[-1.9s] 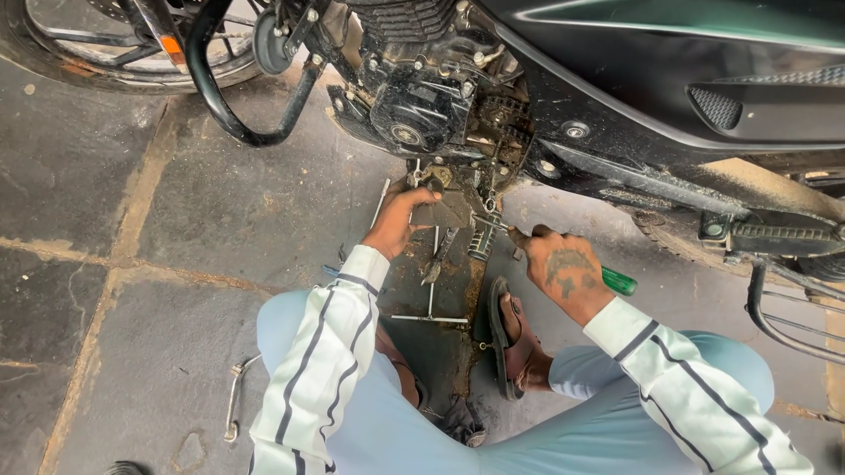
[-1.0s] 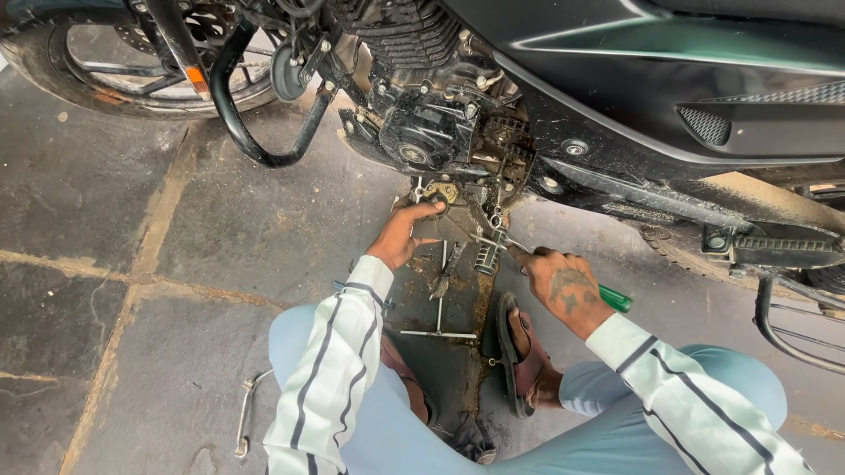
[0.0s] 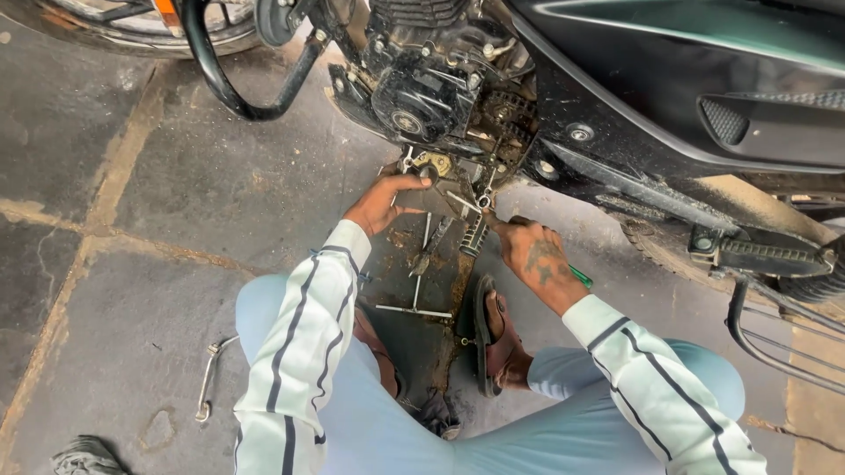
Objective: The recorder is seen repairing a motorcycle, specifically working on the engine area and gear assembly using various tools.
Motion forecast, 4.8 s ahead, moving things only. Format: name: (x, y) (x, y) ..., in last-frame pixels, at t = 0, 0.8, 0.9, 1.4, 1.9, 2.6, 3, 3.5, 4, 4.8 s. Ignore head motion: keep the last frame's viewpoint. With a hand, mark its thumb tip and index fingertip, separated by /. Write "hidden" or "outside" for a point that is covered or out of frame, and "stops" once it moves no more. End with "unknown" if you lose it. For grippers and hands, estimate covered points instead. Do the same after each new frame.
greasy metal sprocket cover: (442, 185) (439, 189) (442, 185) (441, 186) (442, 185) (446, 180) (465, 179) (461, 176) (459, 162) (457, 156)
green-handled screwdriver: (520, 239) (522, 241) (525, 243) (534, 250) (522, 242) (544, 246) (560, 247) (553, 251) (554, 235) (541, 244)
left hand: (425, 181)/(430, 179) (424, 182)/(430, 183) (425, 182)/(431, 183) (424, 182)/(430, 182) (424, 184)/(430, 184) (434, 194)/(428, 172) (461, 212)/(435, 159) (449, 201)/(429, 150) (438, 192)/(421, 135) (432, 189)/(415, 132)
right hand: (508, 237)/(488, 214) (506, 238)/(489, 220) (507, 244)/(488, 219) (516, 241)/(491, 218) (509, 241)/(485, 222) (515, 235)/(506, 215) (537, 234)/(522, 216) (537, 233)/(520, 217) (533, 224)/(525, 212) (529, 234)/(521, 220)

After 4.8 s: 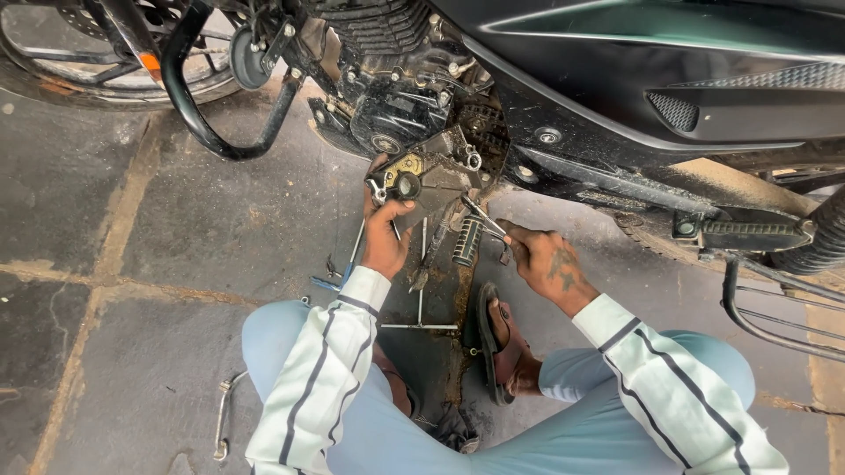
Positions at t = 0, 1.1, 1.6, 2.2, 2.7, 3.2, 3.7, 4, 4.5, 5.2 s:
green-handled screwdriver: (523, 249) (516, 255) (502, 263) (504, 259) (494, 284) (493, 279) (503, 275) (500, 274) (501, 279) (495, 285)
left hand: (407, 210)/(386, 157) (399, 207)/(384, 170) (401, 210)/(387, 174) (404, 209)/(384, 167) (417, 213)/(395, 173) (431, 213)/(393, 173) (424, 216)/(390, 176) stops
right hand: (510, 241)/(501, 228) (503, 250)/(490, 224) (487, 261)/(476, 237) (491, 264)/(479, 243) (488, 267)/(484, 249) (482, 262)/(481, 246) (480, 261)/(475, 239) (478, 261)/(475, 237) (484, 263)/(480, 240) (482, 259)/(480, 244)

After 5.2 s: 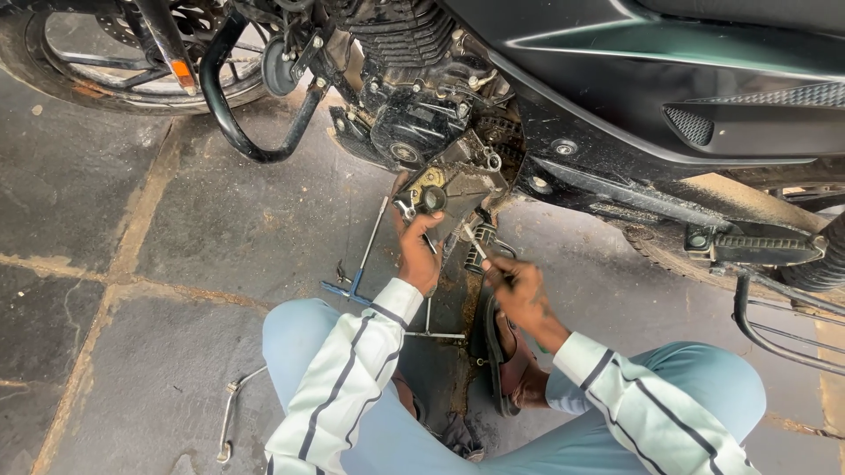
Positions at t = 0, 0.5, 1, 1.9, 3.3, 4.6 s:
green-handled screwdriver: (503, 290) (502, 278) (489, 285) (508, 276) (496, 277) (538, 255)
right hand: (492, 265)/(489, 250) (488, 261)/(484, 250) (477, 267)/(475, 244) (498, 263)/(495, 240) (488, 265)/(484, 246) (517, 257)/(489, 239)

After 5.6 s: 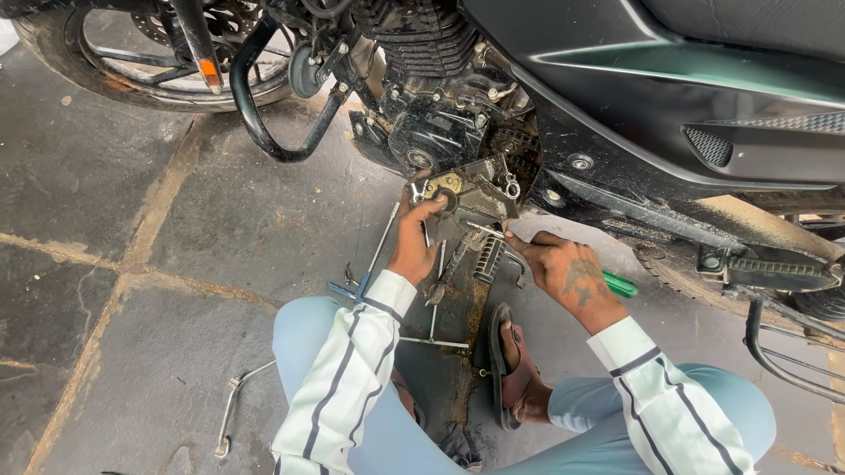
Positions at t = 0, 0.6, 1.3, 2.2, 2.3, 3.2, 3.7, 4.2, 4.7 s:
green-handled screwdriver: (552, 257) (537, 263) (507, 282) (502, 289) (505, 289) (506, 282) (504, 285) (508, 283) (509, 274)
right hand: (529, 254)/(506, 235) (518, 258)/(501, 235) (494, 273)/(485, 251) (493, 276)/(480, 249) (492, 276)/(478, 248) (488, 272)/(481, 251) stops

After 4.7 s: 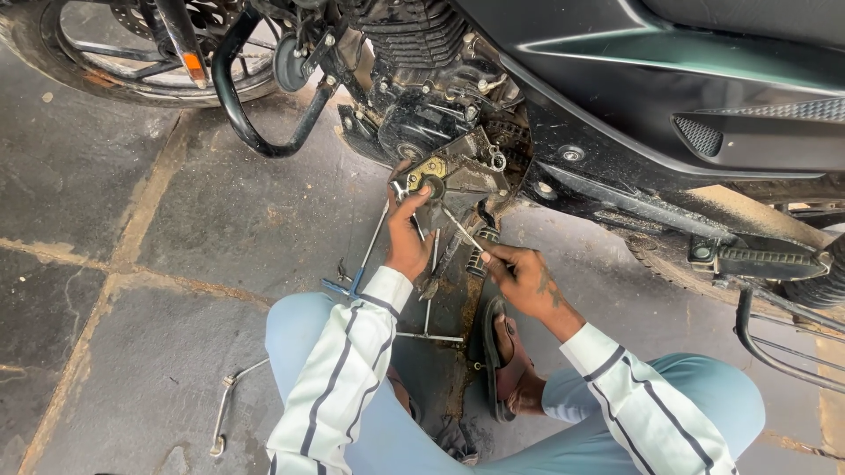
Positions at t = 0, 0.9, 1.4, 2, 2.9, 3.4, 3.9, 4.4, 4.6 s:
greasy metal sprocket cover: (450, 175) (450, 175) (449, 174) (445, 172) (455, 177) (451, 176) (470, 192) stops
green-handled screwdriver: (502, 269) (504, 284) (501, 280) (493, 289) (496, 273) (498, 271) (511, 281) (494, 288) (495, 287)
left hand: (426, 192)/(413, 162) (423, 190)/(408, 158) (422, 192)/(407, 160) (420, 191)/(406, 160) (426, 193)/(414, 163) (427, 194)/(416, 164) (417, 180)/(438, 164) stops

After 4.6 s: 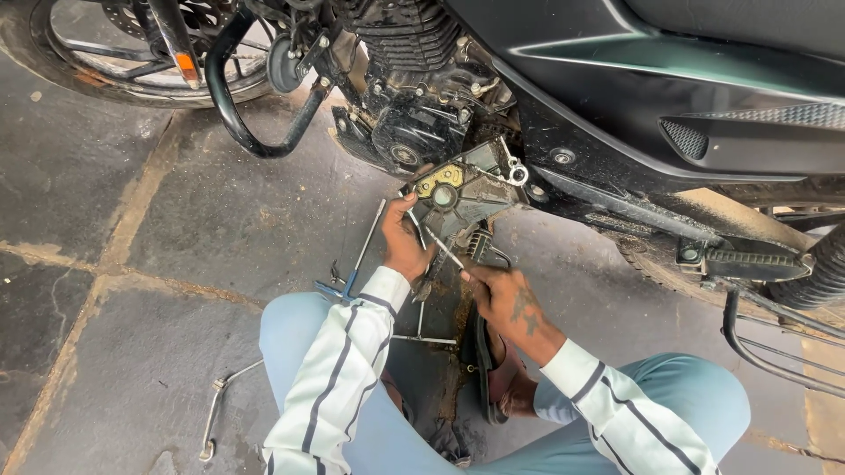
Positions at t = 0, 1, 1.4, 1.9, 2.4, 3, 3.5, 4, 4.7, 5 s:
greasy metal sprocket cover: (462, 190) (462, 192) (449, 196) (452, 198) (437, 191) (437, 197) (438, 202) (432, 193) (427, 196) (425, 195)
green-handled screwdriver: (488, 289) (514, 250) (500, 249) (502, 253) (497, 252) (497, 252) (497, 253) (479, 255) (485, 256) (487, 259)
left hand: (411, 194)/(432, 168) (407, 196)/(422, 190) (395, 201)/(418, 190) (401, 199)/(423, 194) (384, 195)/(404, 189) (388, 198)/(407, 185) (392, 201)/(410, 193) (382, 199)/(400, 193) (382, 201)/(396, 181) (380, 200)/(393, 179)
right hand: (474, 275)/(462, 252) (491, 258)/(465, 234) (485, 253)/(448, 233) (483, 256)/(450, 238) (471, 261)/(448, 243) (473, 261)/(446, 242) (471, 261)/(446, 243) (457, 262)/(434, 241) (462, 263)/(438, 244) (466, 267)/(439, 246)

